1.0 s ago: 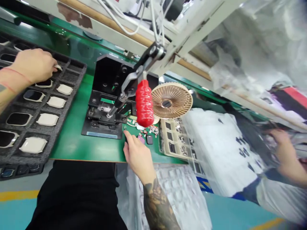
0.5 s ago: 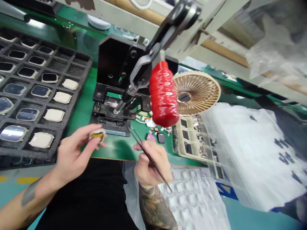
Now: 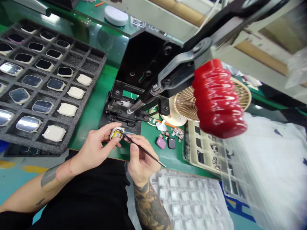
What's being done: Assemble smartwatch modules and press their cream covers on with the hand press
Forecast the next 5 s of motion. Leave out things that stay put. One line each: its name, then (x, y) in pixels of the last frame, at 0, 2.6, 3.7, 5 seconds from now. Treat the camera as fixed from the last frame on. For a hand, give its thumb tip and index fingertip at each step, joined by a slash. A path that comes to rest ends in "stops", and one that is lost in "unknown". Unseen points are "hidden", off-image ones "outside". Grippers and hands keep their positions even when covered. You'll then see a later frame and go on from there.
black tweezers: (143, 149) (146, 139) stops
smartwatch module: (117, 134) (119, 139) (123, 140) (115, 139)
left hand: (120, 138)/(122, 126) (121, 144)/(117, 131) (123, 142)/(126, 141) (122, 145)/(123, 138)
right hand: (130, 144)/(131, 140) (221, 149)/(213, 143) (133, 143)/(132, 143) (130, 159)/(139, 145)

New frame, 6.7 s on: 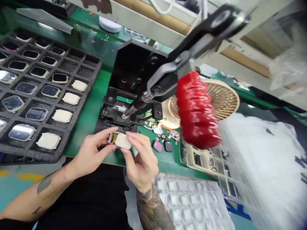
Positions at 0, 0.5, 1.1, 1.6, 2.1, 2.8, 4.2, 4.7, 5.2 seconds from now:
black tweezers: (142, 143) (142, 143) (142, 143) (142, 143) (142, 143) (142, 143) (142, 143) (147, 149) (154, 157)
press lever with red handle: (198, 111) (198, 111) (198, 111) (198, 111) hidden hidden (189, 80) (198, 108) (198, 108)
smartwatch module: (115, 138) (118, 143) (116, 145) (112, 133) (110, 146) (126, 140) hidden hidden hidden
smartwatch module with cream cover: hidden hidden hidden hidden (120, 124) (114, 127) (84, 74) stops
cream watch cover: (123, 141) (118, 141) (116, 144) (112, 132) (110, 145) (126, 140) hidden hidden hidden
left hand: (117, 145)/(118, 128) (116, 145)/(121, 133) (112, 147)/(118, 144) (114, 140)/(112, 123) (112, 151)/(111, 140) (110, 132)/(117, 121) (84, 72)/(85, 69) (82, 69)/(82, 68) (80, 64)/(76, 67)
right hand: (124, 148)/(127, 138) (122, 145)/(121, 138) (121, 147)/(116, 142) (152, 123)/(151, 112) (160, 140)/(164, 119) (130, 147)/(123, 134) unknown

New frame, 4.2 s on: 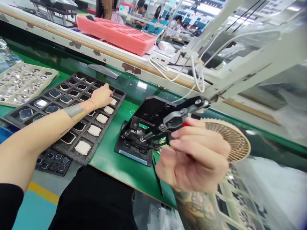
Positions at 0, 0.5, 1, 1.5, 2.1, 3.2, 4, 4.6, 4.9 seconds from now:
black tweezers: (157, 176) (162, 179) (168, 183) (165, 185) (161, 181) (165, 180) outside (163, 181) (163, 181)
press lever with red handle: (188, 126) (202, 143) stops
smartwatch module: (100, 104) (100, 104) (100, 104) (103, 99) (135, 158) (133, 157) (139, 168) stops
left hand: (113, 100)/(114, 98) (114, 99)/(111, 97) (114, 96)/(109, 96) (101, 100)/(101, 100) (140, 161)/(139, 151) (138, 161)/(136, 150) (141, 172)/(137, 164) unknown
right hand: (173, 142)/(169, 146) (157, 168)/(157, 159) (168, 181)/(167, 170) (152, 175)/(155, 168) (151, 171)/(152, 168) (157, 177)/(158, 173) outside (209, 193)/(199, 183) (251, 229)/(237, 217)

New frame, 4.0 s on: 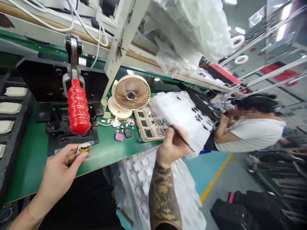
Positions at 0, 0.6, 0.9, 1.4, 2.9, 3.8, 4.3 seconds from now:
black tweezers: (181, 137) (111, 143) stops
smartwatch module: (84, 150) (82, 152) (81, 153) hidden (83, 150) (80, 148) (78, 147)
right hand: (170, 126)/(170, 124) (140, 129)/(134, 127) (161, 132)/(155, 131) (157, 126)/(153, 125) (83, 158)/(78, 143) (142, 163)/(142, 157) (151, 163)/(149, 157)

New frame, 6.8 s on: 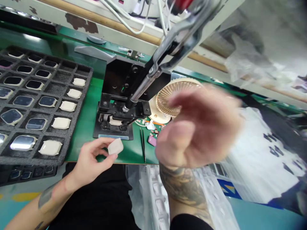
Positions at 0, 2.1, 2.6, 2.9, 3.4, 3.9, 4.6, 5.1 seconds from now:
black tweezers: (143, 145) (143, 145) (143, 145) (147, 149) (136, 148) (138, 147) (136, 150) (136, 146)
press lever with red handle: (181, 5) hidden (173, 101) stops
smartwatch module: (115, 121) (67, 79) (63, 78) stops
smartwatch module: (47, 101) (47, 101) (53, 101) (74, 115) (113, 140) stops
cream watch cover: (115, 121) (67, 79) (63, 78) stops
left hand: (116, 153)/(117, 143) (63, 77)/(66, 74) (53, 101)/(55, 104) unknown

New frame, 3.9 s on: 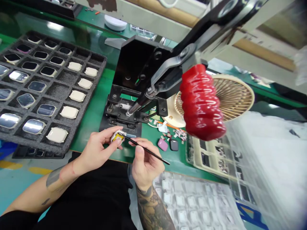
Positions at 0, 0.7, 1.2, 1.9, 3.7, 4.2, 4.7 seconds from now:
black tweezers: (146, 149) (143, 153) (144, 149) (157, 156) (148, 146) stops
smartwatch module: (118, 136) (118, 135) (118, 136) (120, 135) hidden (121, 142) (128, 146)
left hand: (122, 140)/(124, 128) (121, 139)/(123, 127) (120, 142)/(124, 129) (117, 136)/(120, 124) unknown
right hand: (136, 146)/(136, 143) (135, 149)/(133, 143) (138, 144)/(135, 140) (156, 155)/(151, 152) (235, 169)/(224, 163) (232, 170)/(220, 162) (199, 153)/(190, 144)

